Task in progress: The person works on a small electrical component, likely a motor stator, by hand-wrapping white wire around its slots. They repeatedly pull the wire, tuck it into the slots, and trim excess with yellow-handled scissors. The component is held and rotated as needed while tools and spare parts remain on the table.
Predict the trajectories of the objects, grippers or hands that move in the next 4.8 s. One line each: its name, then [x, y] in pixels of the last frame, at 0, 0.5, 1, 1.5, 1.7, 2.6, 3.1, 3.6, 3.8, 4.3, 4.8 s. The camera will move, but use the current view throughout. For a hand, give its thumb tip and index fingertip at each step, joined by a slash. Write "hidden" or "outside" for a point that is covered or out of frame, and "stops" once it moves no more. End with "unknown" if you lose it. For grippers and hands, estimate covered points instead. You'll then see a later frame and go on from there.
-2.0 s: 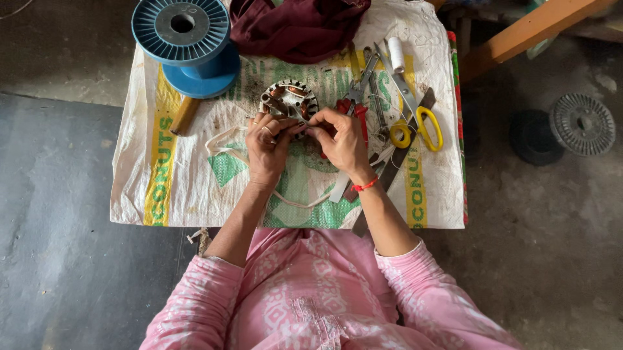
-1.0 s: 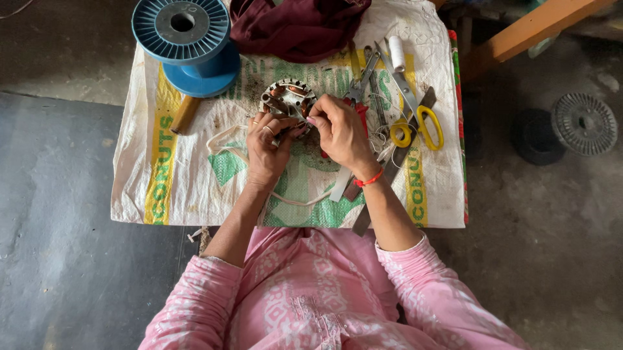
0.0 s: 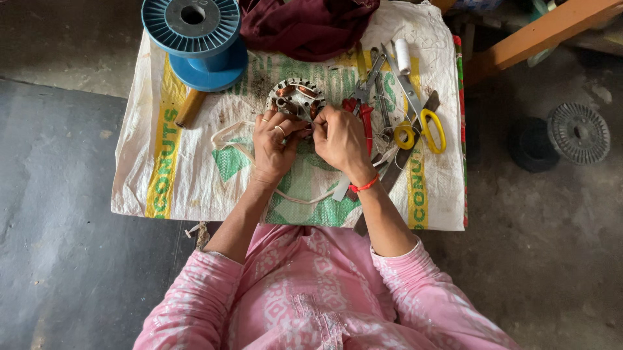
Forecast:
right hand: [320, 125]/[321, 124] [314, 123]/[319, 123] [317, 128]/[320, 124] [320, 137]/[325, 135] [317, 138]/[322, 136] [327, 117]/[331, 124] [319, 127]/[323, 136] [305, 132]/[310, 138] [314, 114]/[318, 123] [307, 99]/[315, 108] [307, 141]/[316, 148]

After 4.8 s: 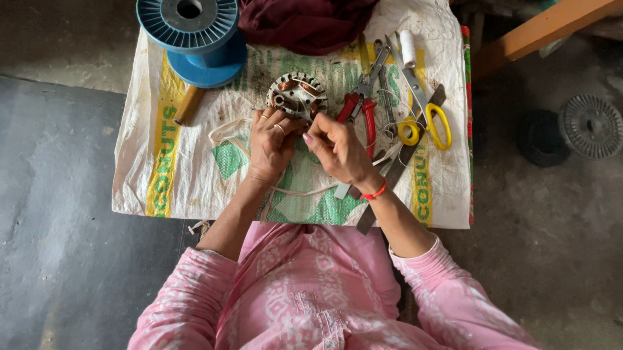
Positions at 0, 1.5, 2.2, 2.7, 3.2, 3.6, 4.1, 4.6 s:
left hand: [299, 133]/[301, 124] [299, 132]/[301, 128] [300, 133]/[304, 123] [303, 141]/[303, 128] [298, 135]/[296, 124] [289, 130]/[291, 127] [290, 133]/[292, 131] [286, 124]/[288, 125]
right hand: [306, 137]/[316, 144] [302, 117]/[313, 125] [302, 154]/[309, 160] [295, 157]/[304, 163] [290, 138]/[298, 145] [304, 144]/[308, 147] [324, 115]/[325, 101] [325, 125]/[325, 110]

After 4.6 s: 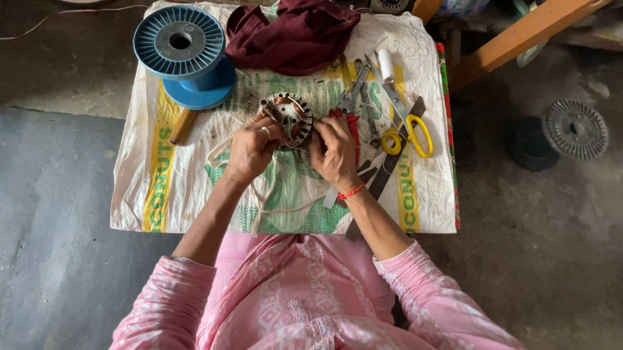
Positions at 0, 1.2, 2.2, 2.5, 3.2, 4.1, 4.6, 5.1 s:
thin white binding thread: [303, 150] hidden [302, 147] [302, 146] [293, 143] [343, 145] stops
right hand: [317, 136]/[317, 122] [301, 121]/[308, 113] [299, 122]/[305, 115] [302, 116]/[306, 114] [288, 134]/[288, 124] [396, 98]/[394, 94] [382, 101]/[380, 92] [390, 95]/[393, 96]

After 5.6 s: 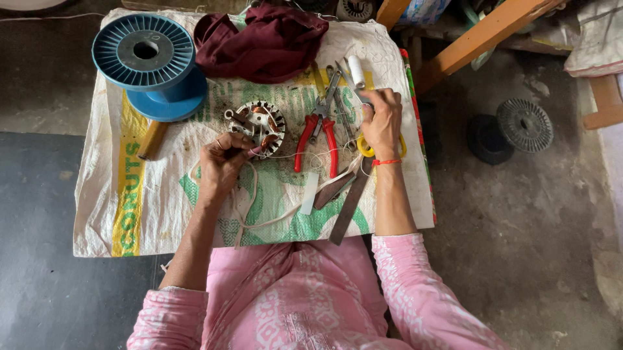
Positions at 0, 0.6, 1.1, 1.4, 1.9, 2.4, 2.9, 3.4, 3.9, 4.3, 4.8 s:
thin white binding thread: [317, 153] [312, 153] [316, 150] [315, 153] [290, 153] [290, 154] [291, 153] [286, 153] [280, 153] stops
right hand: [368, 109]/[361, 97] [353, 113]/[349, 111] [353, 113]/[355, 109] [362, 105]/[366, 105] [301, 147]/[302, 147] [304, 151]/[305, 151] [306, 150]/[305, 149] [294, 147]/[297, 146] [286, 152]/[286, 150] [280, 149]/[284, 147] [281, 155]/[283, 152]

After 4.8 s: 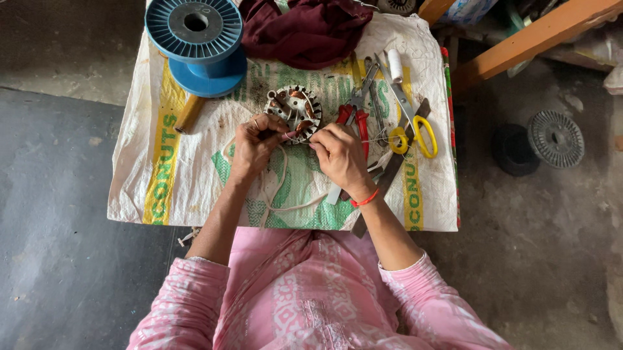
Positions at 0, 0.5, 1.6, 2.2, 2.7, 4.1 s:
right hand: [312, 144]/[314, 141] [307, 139]/[304, 114] [308, 141]/[305, 123] [304, 130]/[303, 122] [293, 112]/[298, 111] [292, 104]/[304, 112]

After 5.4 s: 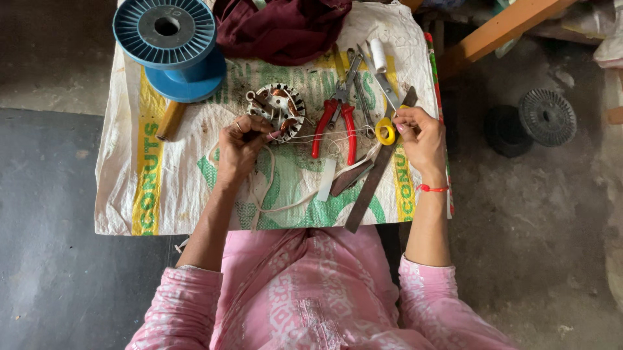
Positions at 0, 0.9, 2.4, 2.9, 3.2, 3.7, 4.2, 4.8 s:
thin white binding thread: [336, 133] [341, 145] [326, 148] [301, 144] [302, 146] [398, 107] [311, 126] [312, 123]
right hand: [398, 125]/[396, 110] [401, 153]/[399, 148] [346, 121]/[339, 106] [316, 123]/[318, 122] [295, 107]/[304, 111] [527, 100]/[518, 104] [327, 87]/[332, 95] [326, 118]/[328, 112]

